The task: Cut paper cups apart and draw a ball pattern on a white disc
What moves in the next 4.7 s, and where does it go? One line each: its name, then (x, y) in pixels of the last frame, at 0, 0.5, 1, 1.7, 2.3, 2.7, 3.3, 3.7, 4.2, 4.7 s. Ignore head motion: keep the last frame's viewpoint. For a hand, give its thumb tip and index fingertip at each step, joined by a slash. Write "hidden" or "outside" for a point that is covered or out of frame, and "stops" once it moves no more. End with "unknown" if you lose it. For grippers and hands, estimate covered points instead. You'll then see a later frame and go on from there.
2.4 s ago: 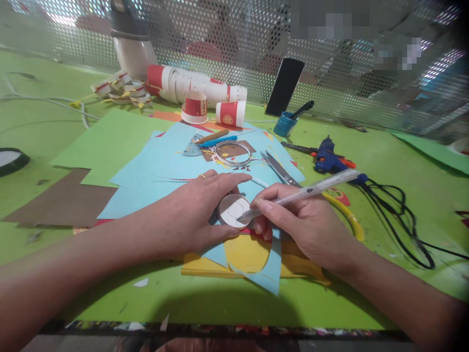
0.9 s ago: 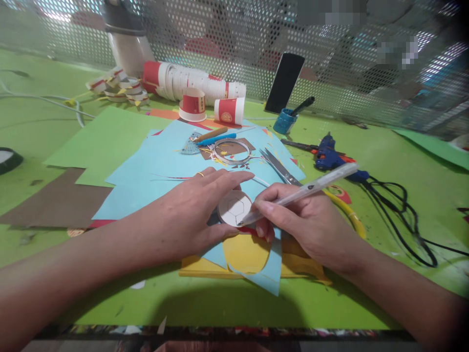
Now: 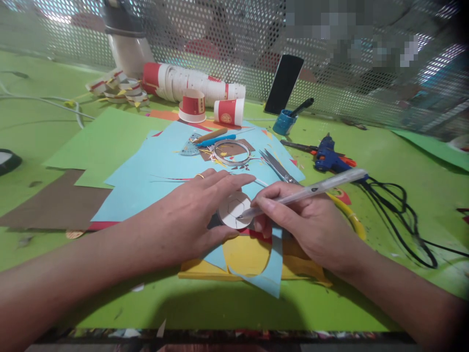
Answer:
white paper disc: (235, 210) (235, 211) (235, 210) (248, 215) (247, 202) (246, 210) (254, 189) (248, 193) (234, 202) (232, 204)
white translucent pen: (302, 195) (299, 197) (299, 197) (328, 203) (329, 197) (330, 201) (339, 194) (333, 214) (347, 173) (304, 188)
left hand: (242, 225)/(251, 182) (241, 228)/(252, 184) (240, 226)/(253, 182) (245, 233)/(276, 179) (247, 228)/(250, 179) (250, 236)/(251, 189) (244, 209)/(253, 167) (247, 214)/(248, 163) (236, 218)/(239, 186) (237, 223)/(238, 192)
right hand: (256, 201)/(256, 214) (254, 205)/(259, 221) (257, 204)/(259, 220) (262, 202)/(262, 188) (266, 197)/(266, 186) (271, 195)/(268, 185) (273, 193)/(276, 182) (266, 208)/(271, 193) (305, 162)/(280, 175) (268, 187)/(266, 198)

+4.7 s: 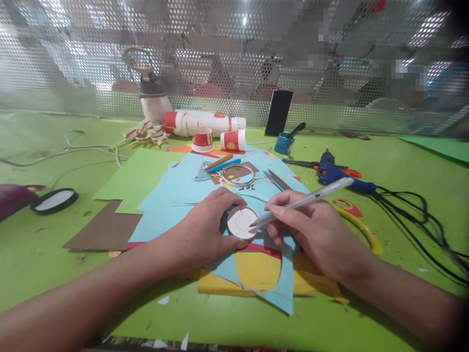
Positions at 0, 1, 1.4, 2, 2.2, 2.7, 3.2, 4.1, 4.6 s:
right hand: (270, 204)/(270, 214) (264, 211)/(270, 226) (263, 213)/(268, 225) (263, 216)/(267, 227) (262, 216)/(266, 227) (261, 218)/(267, 229) (261, 216)/(267, 228) (262, 215)/(267, 228) (263, 219)/(268, 231)

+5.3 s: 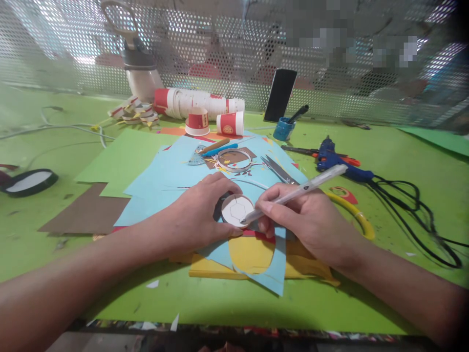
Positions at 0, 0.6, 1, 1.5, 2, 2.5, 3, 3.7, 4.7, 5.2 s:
white paper disc: (237, 211) (238, 211) (239, 211) (240, 211) (251, 213) (248, 200) (242, 203) (239, 209) stops
white translucent pen: (295, 195) (296, 193) (294, 196) (314, 180) (313, 209) (321, 209) (338, 181) (301, 192) (298, 193) (298, 193)
left hand: (245, 229)/(240, 201) (242, 227)/(242, 198) (239, 226)/(242, 198) (239, 226)/(245, 199) (254, 230)/(264, 189) (250, 220)/(253, 171) (240, 218)/(244, 168) (245, 225)/(243, 179) stops
right hand: (257, 204)/(262, 216) (258, 200)/(265, 212) (256, 207)/(262, 217) (277, 180)/(270, 190) (259, 200)/(258, 191) (262, 201)/(269, 192) (290, 169)/(272, 171) (266, 193)/(270, 208) (261, 195)/(265, 209) (261, 195)/(267, 211)

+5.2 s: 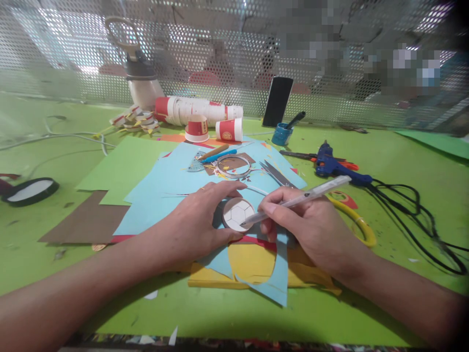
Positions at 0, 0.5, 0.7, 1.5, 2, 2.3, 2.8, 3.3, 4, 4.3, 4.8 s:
white paper disc: (238, 215) (238, 215) (238, 215) (238, 215) (238, 215) (238, 215) (239, 215) (238, 214) (239, 215) (241, 215) (250, 218)
white translucent pen: (296, 200) (297, 200) (297, 200) (296, 200) (297, 200) (297, 201) (295, 203) (296, 201) (293, 203) (328, 184) (314, 207)
left hand: (246, 232)/(245, 188) (246, 232)/(243, 187) (246, 233)/(244, 187) (244, 232)/(243, 186) (243, 232)/(244, 187) (243, 232)/(243, 187) (243, 232)/(244, 188) (243, 231)/(244, 189) (243, 232)/(246, 189) (242, 231)/(246, 188) (256, 237)/(265, 192)
right hand: (260, 202)/(266, 218) (260, 202)/(265, 216) (260, 202)/(265, 216) (260, 203)/(265, 217) (261, 203)/(264, 219) (261, 202)/(266, 218) (261, 207)/(266, 222) (261, 206)/(266, 220) (259, 208)/(267, 223) (285, 179)/(273, 186) (263, 203)/(261, 194)

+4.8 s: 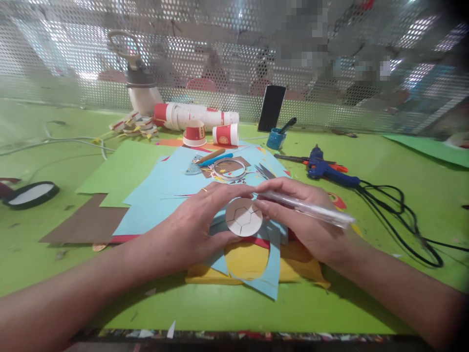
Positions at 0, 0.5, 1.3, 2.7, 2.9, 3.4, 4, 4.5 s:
white paper disc: (244, 217) (243, 206) (246, 224) (243, 211) (242, 211) (240, 220) (232, 218) (232, 217)
white translucent pen: (302, 205) (306, 202) (304, 207) (301, 202) (295, 203) (303, 186) (291, 201) (288, 202)
left hand: (250, 235)/(258, 192) (245, 226)/(248, 183) (250, 241)/(262, 204) (248, 230)/(247, 192) (250, 231)/(248, 196) (241, 236)/(244, 207) (237, 234)/(237, 206) (240, 235)/(238, 206)
right hand: (256, 202)/(255, 194) (256, 200)/(260, 194) (256, 206)/(259, 198) (255, 202)/(261, 196) (257, 197)/(260, 195) (274, 181)/(271, 201) (256, 204)/(259, 216) (253, 207)/(259, 218)

